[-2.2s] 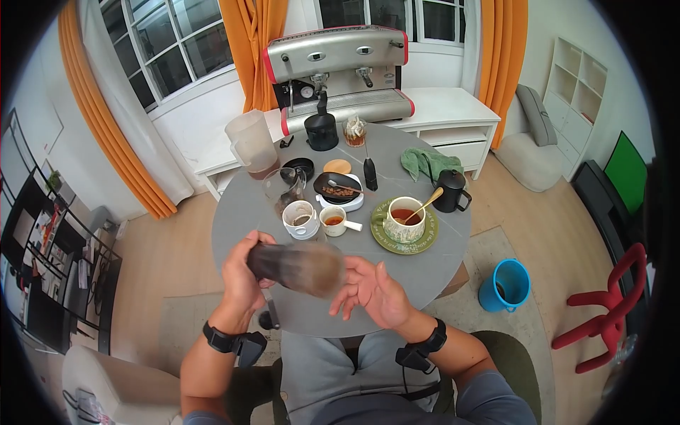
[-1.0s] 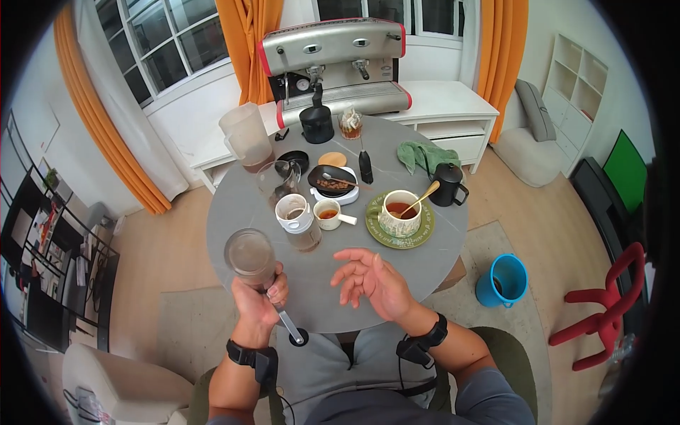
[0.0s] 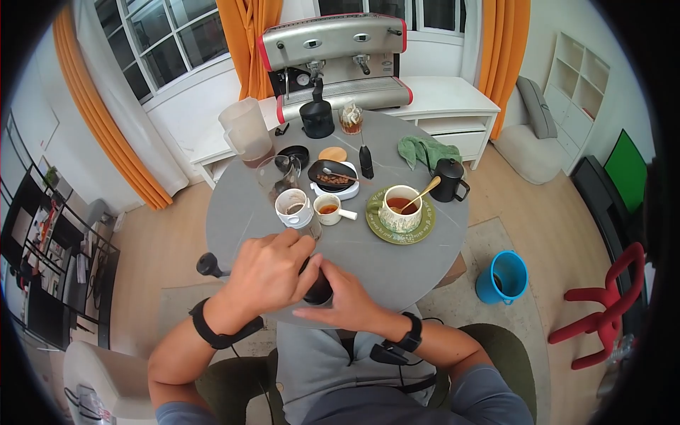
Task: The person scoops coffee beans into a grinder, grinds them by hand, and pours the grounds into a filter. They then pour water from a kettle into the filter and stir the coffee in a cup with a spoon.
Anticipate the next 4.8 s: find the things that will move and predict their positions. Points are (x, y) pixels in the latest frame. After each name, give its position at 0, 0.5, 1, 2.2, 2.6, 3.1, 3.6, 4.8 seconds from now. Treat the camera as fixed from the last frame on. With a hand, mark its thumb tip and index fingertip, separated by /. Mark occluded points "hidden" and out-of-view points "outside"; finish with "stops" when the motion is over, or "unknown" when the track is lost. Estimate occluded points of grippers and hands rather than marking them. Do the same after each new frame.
black hand coffee grinder with crank: (310, 282) (315, 312) (315, 316) (321, 319) (319, 316) (312, 325) (313, 327) (313, 293)
left hand: (315, 261)/(302, 255) (329, 312)/(314, 293) (336, 324)/(329, 300) (334, 315)/(318, 299) (332, 311)/(321, 296) (347, 326)/(338, 311) (351, 341)/(345, 327) (332, 287)/(311, 278)
right hand: (299, 309)/(306, 261) (311, 336)/(291, 305) (314, 331)/(295, 311) (314, 331)/(303, 309) (315, 332)/(299, 309) (328, 346)/(306, 324) (337, 357)/(316, 343) (309, 321)/(302, 298)

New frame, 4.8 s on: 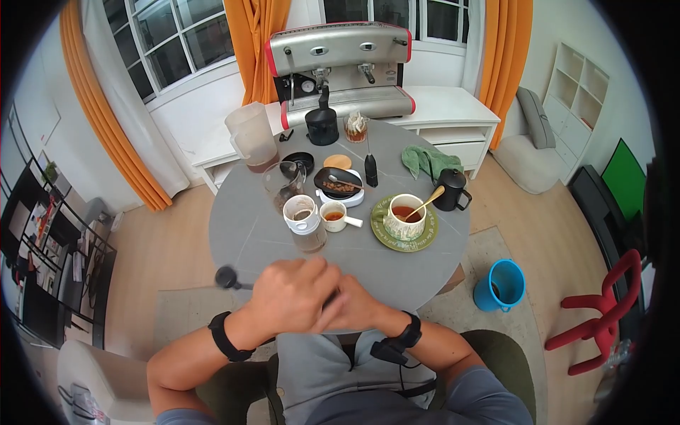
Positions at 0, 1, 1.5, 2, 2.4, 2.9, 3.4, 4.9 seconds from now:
black hand coffee grinder with crank: (322, 297) (304, 277) (296, 269) (325, 250) (335, 258) (345, 247) stops
clear grinder grounds cup: hidden hidden hidden (320, 287) (337, 298) (342, 287) (341, 287) (342, 292)
left hand: (342, 292)/(322, 283) (309, 270)/(297, 260) (316, 281)/(306, 238) (327, 301)/(309, 272) (357, 304)/(341, 258) (360, 292)/(341, 243) (362, 289)/(342, 242) (357, 305)/(343, 254)
right hand: (317, 326)/(310, 303) (292, 299)/(293, 267) (284, 287)/(284, 255) (298, 276)/(307, 257) (312, 283)/(315, 267) (319, 270)/(325, 254) (321, 270)/(325, 257) (319, 276)/(323, 254)

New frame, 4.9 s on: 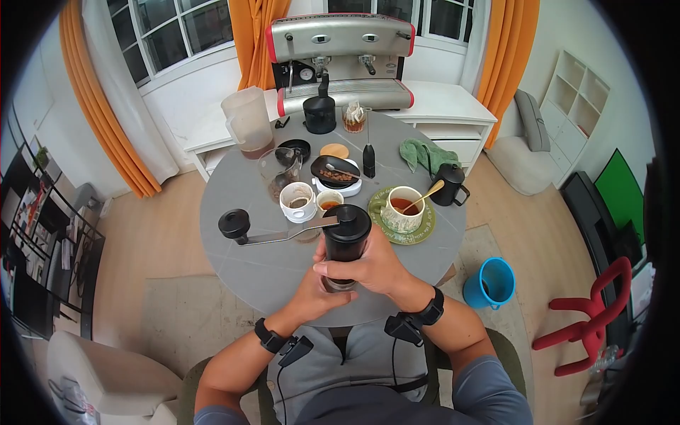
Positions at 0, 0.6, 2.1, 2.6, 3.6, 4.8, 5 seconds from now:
black hand coffee grinder with crank: (345, 238) (356, 245) (358, 247) (357, 240) (348, 245) (328, 257) (327, 255)
clear grinder grounds cup: (339, 285) (304, 282) (277, 189) (306, 271) (337, 290) (321, 297) hidden
left hand: (353, 299)/(341, 245) (320, 297)/(312, 259) (272, 209)/(277, 175) (321, 291)/(317, 252) (359, 293)/(345, 250) (346, 296)/(336, 265) (347, 294)/(333, 262)
right hand: (320, 268)/(323, 244) (329, 276)/(332, 244) (330, 279)/(333, 246) (329, 272)/(333, 241) (322, 274)/(328, 257) (306, 285)/(314, 261) (303, 281)/(312, 258)

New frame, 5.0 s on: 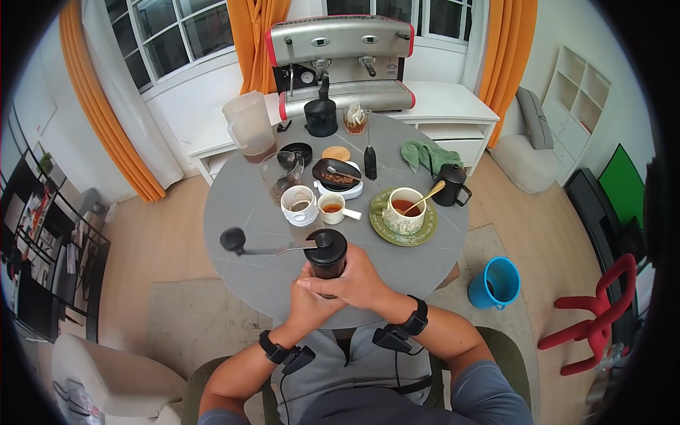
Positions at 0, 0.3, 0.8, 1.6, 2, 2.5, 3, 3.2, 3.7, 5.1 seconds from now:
black hand coffee grinder with crank: (327, 257) (330, 261) (327, 264) (239, 240) stops
white coffee filter dripper: (299, 204) (299, 204) (299, 204) (299, 204) (299, 204) (299, 204) (303, 212) (312, 235) (336, 269) (336, 265)
clear drinking glass: (305, 232) (305, 232) (305, 232) (305, 232) (305, 232) (305, 232) (317, 238) (327, 261) (337, 288) (338, 285)
small black gooseneck kettle: (449, 185) (449, 185) (449, 185) (449, 185) (449, 185) (449, 185) (449, 185) (451, 184) (474, 217) (421, 268)
left hand: (348, 296)/(335, 264) (351, 305)/(346, 275) (348, 296)/(334, 271) (261, 259)/(250, 239) (257, 256)/(234, 235) (315, 240)/(271, 201) (323, 226)/(298, 199) (333, 253)/(307, 222) (356, 287)/(330, 251) (358, 284)/(333, 245)
right hand: (304, 283)/(313, 260) (309, 288)/(314, 261) (305, 292)/(310, 260) (346, 276)/(350, 244) (361, 275)/(365, 246) (429, 238)/(427, 226) (476, 191)/(478, 189) (465, 186)/(461, 195) (493, 220)/(487, 237) (457, 256)/(462, 278)

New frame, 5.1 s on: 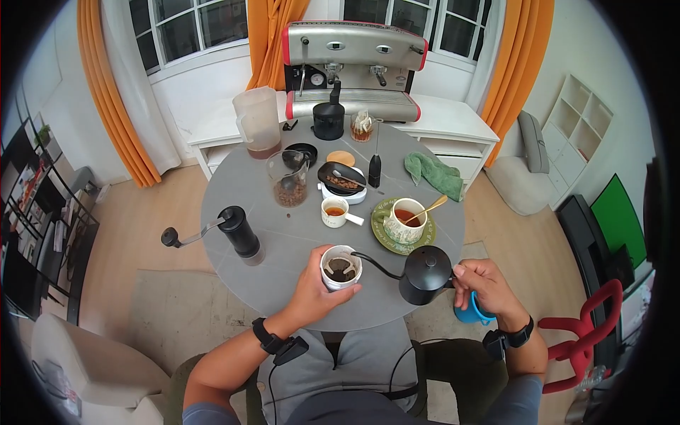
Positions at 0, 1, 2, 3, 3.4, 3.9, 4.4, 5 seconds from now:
white coffee filter dripper: (340, 268) (341, 268) (340, 269) (340, 270) (343, 269) (352, 276) (335, 257) (331, 192)
clear drinking glass: (340, 288) (340, 288) (339, 289) (339, 290) (341, 290) (344, 293) (332, 274) (322, 240)
small black gooseneck kettle: (426, 275) (423, 282) (482, 242) (448, 207) stops
left hand: (358, 287)/(337, 248) (360, 289)/(338, 249) (359, 290)/(336, 251) (359, 291)/(337, 252) (361, 290)/(338, 251) (363, 303)/(346, 259) (349, 285)/(331, 245) (335, 257)/(315, 223)
right hand: (457, 267)/(459, 289) (454, 273)/(458, 297) (512, 244)/(508, 267) (467, 207)/(460, 224) (489, 219)/(486, 221) (348, 295)/(347, 246) (337, 273)/(335, 230) (325, 206)/(335, 173)

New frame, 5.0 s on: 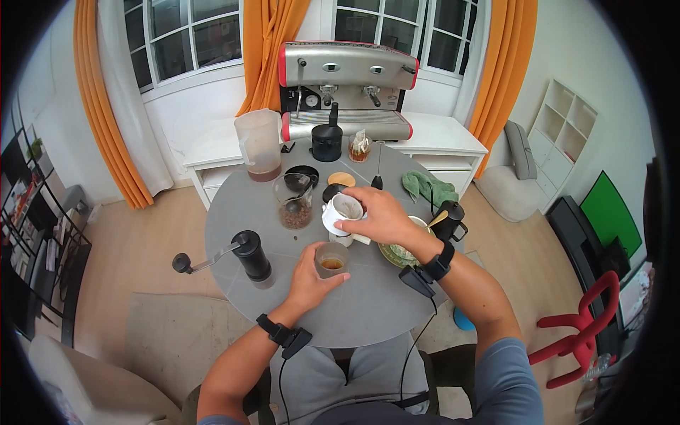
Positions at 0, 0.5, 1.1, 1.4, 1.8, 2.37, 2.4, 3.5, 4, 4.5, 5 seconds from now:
clear drinking glass: (331, 260) (334, 265) (343, 305) (343, 310) (343, 311) (342, 310) (342, 310) (339, 292) (374, 272) (386, 275) (392, 276)
patterned cup with green saucer and gold spoon: (405, 243) (405, 243) (405, 243) (405, 243) (410, 239) (411, 244) (411, 244) (405, 297) (408, 296) stops
left hand: (346, 276)/(324, 244) (349, 281)/(328, 249) (355, 322)/(337, 284) (358, 328)/(337, 290) (357, 329)/(335, 292) (357, 328)/(335, 291) (357, 328)/(335, 291) (354, 306)/(335, 270) (370, 288)/(379, 247) (370, 291)/(394, 252) (372, 293)/(400, 253)
right hand: (338, 228)/(344, 195) (339, 231)/(345, 202) (447, 244)/(448, 241) (443, 252)/(441, 245) (432, 253)/(426, 244) (433, 257)/(427, 248) (433, 257)/(427, 248) (427, 295)/(414, 283) (426, 291)/(414, 281) (428, 289)/(417, 281) (442, 272)/(434, 267)

